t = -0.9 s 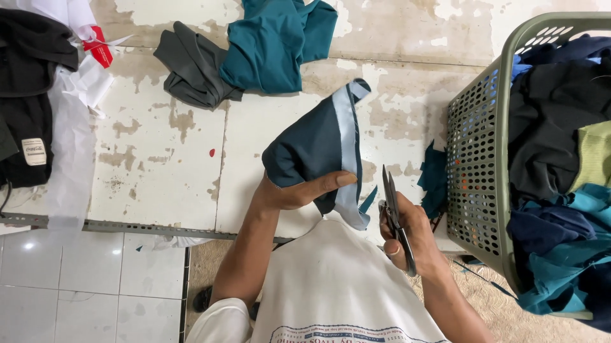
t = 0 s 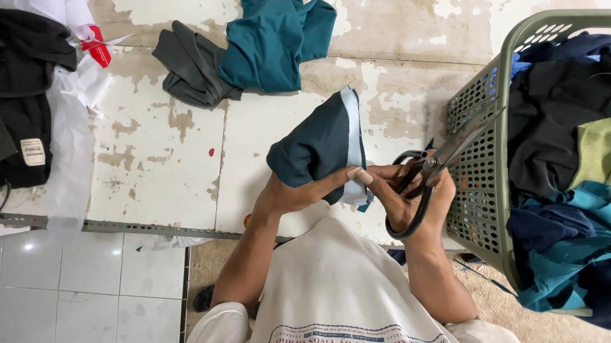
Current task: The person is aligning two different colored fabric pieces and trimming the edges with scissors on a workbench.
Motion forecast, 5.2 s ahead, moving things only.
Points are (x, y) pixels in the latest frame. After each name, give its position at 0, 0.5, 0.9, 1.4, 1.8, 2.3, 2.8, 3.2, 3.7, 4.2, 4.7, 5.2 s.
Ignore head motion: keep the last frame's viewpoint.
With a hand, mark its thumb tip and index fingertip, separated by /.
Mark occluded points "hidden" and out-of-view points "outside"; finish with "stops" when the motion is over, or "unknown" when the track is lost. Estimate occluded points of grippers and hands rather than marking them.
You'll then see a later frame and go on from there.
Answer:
dark teal fabric with light blue edge: (320, 146) (324, 148) (327, 150) (318, 136) (323, 137) (329, 141) (325, 140) (301, 128) (302, 123) (322, 150) (327, 150) (324, 128)
black-handled scissors: (432, 169) (446, 166) (457, 159) (375, 206) (375, 204) (380, 202) (385, 189) (393, 170) (391, 175) (383, 186) stops
left hand: (376, 174)/(365, 168) (358, 171)/(348, 154) (365, 170)/(351, 160) (359, 149)/(340, 156) (359, 152)/(339, 163) (369, 157)/(352, 146) (363, 150)/(345, 158) (340, 137)/(332, 148) (327, 143)/(330, 133) (328, 141)/(332, 139) (269, 183)/(292, 106) (318, 139)/(317, 138)
right hand: (368, 177)/(400, 176) (382, 168)/(411, 174) (388, 159)/(413, 176) (362, 214)/(365, 210) (363, 212)/(360, 212) (370, 202)/(361, 209) (378, 189)/(367, 201) (390, 172)/(400, 181) (389, 182)/(395, 187) (339, 157)/(338, 146) (336, 133)/(338, 128) (366, 110)/(369, 115)

